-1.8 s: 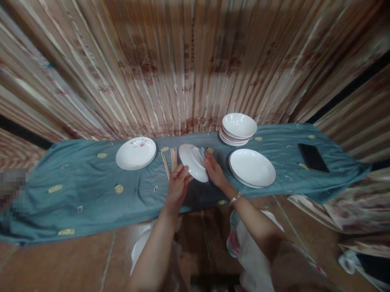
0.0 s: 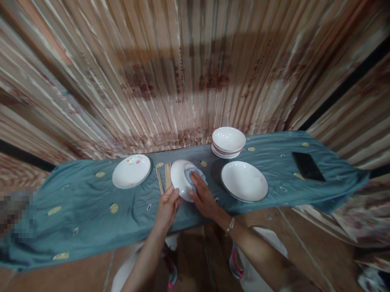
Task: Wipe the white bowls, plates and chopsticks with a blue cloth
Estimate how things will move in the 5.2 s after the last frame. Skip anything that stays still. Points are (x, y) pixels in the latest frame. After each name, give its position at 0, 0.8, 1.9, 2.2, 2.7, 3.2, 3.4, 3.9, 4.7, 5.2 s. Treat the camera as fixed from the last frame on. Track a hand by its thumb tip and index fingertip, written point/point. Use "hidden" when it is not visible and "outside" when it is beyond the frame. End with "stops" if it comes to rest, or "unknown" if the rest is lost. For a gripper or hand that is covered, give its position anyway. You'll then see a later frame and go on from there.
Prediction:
white shallow plate: (186, 180) (197, 175) (193, 179) (192, 179) (190, 178) (182, 177) (182, 176) (186, 171) (193, 179) (190, 177)
blue cloth: (194, 176) (191, 166) (201, 165) (197, 165) (197, 165) (198, 176) (195, 176) (185, 176) (196, 158) (199, 162)
left hand: (182, 188)/(184, 182) (196, 196)/(199, 198) (190, 193)/(191, 198) (189, 193)/(191, 199) (186, 190)/(189, 189) (175, 182)/(177, 179) (174, 182)/(176, 178) (181, 186)/(183, 180) (189, 192)/(192, 193) (186, 189)/(189, 189)
right hand: (190, 194)/(189, 175) (192, 183)/(185, 166) (204, 168)/(200, 161) (200, 173)/(196, 161) (199, 170)/(196, 161) (193, 189)/(194, 173) (188, 198)/(190, 177) (177, 206)/(176, 182) (201, 164)/(196, 154) (202, 167)/(199, 159)

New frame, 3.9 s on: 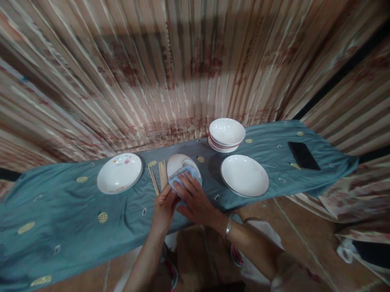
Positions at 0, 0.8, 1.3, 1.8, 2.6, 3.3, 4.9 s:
white shallow plate: (183, 171) (191, 179) (188, 177) (181, 175) (180, 175) (184, 174) hidden
blue cloth: (182, 177) (193, 155) (196, 159) (196, 174) (187, 183) (186, 176) (185, 172)
left hand: (178, 188)/(180, 181) (188, 195)/(192, 195) (185, 192)/(188, 191) (175, 186)/(174, 182) (170, 182)/(171, 181) (180, 187)/(181, 184) unknown
right hand: (175, 211)/(172, 184) (199, 162)/(193, 151) (200, 165)/(196, 155) (197, 181)/(195, 168) (176, 218)/(174, 191) (181, 195)/(179, 172) (179, 195)/(176, 172)

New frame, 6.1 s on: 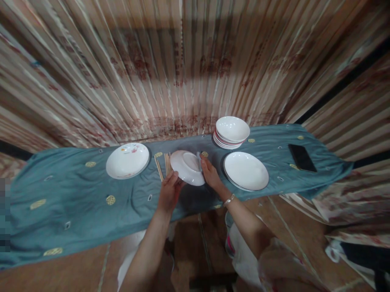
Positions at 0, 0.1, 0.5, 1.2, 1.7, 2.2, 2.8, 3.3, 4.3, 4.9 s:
white shallow plate: (188, 167) (187, 167) (185, 167) (192, 168) (199, 167) (199, 164) (194, 168) (192, 171) (193, 178) (195, 177)
blue cloth: (199, 159) (199, 160) (200, 175) (200, 171) (206, 179) (212, 179) (209, 186) (210, 188) (203, 178) (195, 167)
left hand: (181, 172)/(180, 169) (179, 171)/(179, 168) (177, 170)/(176, 169) (192, 175)/(190, 174) (200, 178)/(201, 176) (212, 178)/(212, 171) (178, 175)/(169, 167) (184, 180)/(185, 178) (185, 183)/(177, 171) (184, 182)/(177, 171)
right hand: (202, 161)/(198, 156) (202, 163)/(198, 157) (193, 187)/(199, 164) (190, 190)/(198, 162) (198, 189)/(207, 164) (204, 183)/(205, 169) (209, 172)/(207, 174) (210, 172)/(206, 178) (205, 178)/(202, 170) (197, 170)/(194, 162)

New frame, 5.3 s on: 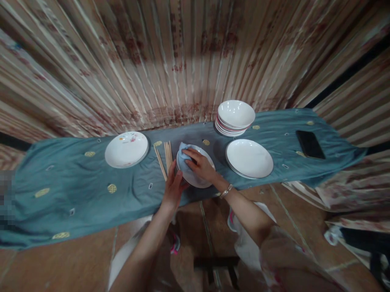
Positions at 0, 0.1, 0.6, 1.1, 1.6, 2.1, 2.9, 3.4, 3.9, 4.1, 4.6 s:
blue cloth: (183, 157) (182, 160) (190, 177) (204, 180) (206, 165) (196, 152) (183, 160) (193, 180) (203, 175) (203, 171) (203, 161)
right hand: (186, 161)/(181, 152) (183, 163)/(178, 155) (187, 182)/(183, 178) (203, 184)/(200, 184) (205, 168)/(201, 168) (194, 157)/(189, 151) (181, 171)/(175, 165) (193, 185)/(188, 184) (204, 180)/(198, 179) (204, 176)/(198, 175) (201, 164)/(198, 162)

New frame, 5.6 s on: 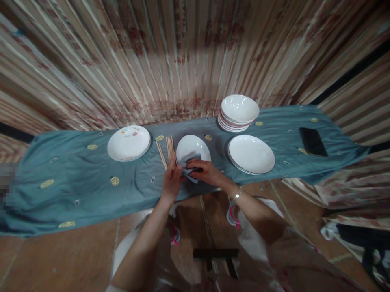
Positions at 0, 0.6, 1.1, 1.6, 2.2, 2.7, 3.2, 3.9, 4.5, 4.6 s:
blue cloth: (190, 166) (205, 164) (206, 149) (192, 145) (183, 151) (188, 143) (198, 145) (205, 165) (188, 155) (189, 152)
right hand: (189, 175)/(184, 171) (206, 171)/(200, 170) (202, 154)/(198, 150) (189, 148)/(186, 142) (184, 164)/(177, 151) (190, 147)/(186, 137) (200, 150)/(197, 142) (201, 171)/(197, 172) (187, 166)/(179, 157) (187, 162)/(181, 153)

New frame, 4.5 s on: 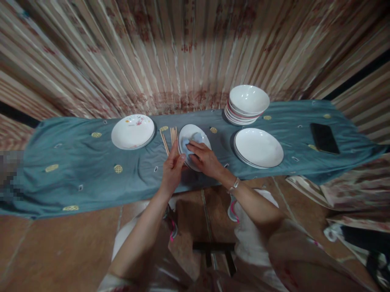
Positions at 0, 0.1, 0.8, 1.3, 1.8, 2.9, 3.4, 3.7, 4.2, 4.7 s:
blue cloth: (192, 145) (193, 143) (209, 150) (193, 165) (190, 154) (200, 170) (192, 146) (194, 138) (211, 147) (204, 164)
right hand: (190, 156)/(183, 148) (191, 152)/(185, 144) (205, 160)/(200, 157) (191, 168)/(187, 164) (187, 160)/(184, 151) (198, 175)/(193, 171) (191, 159)/(183, 149) (192, 151)/(187, 140) (203, 156)/(200, 152) (204, 169)/(201, 167)

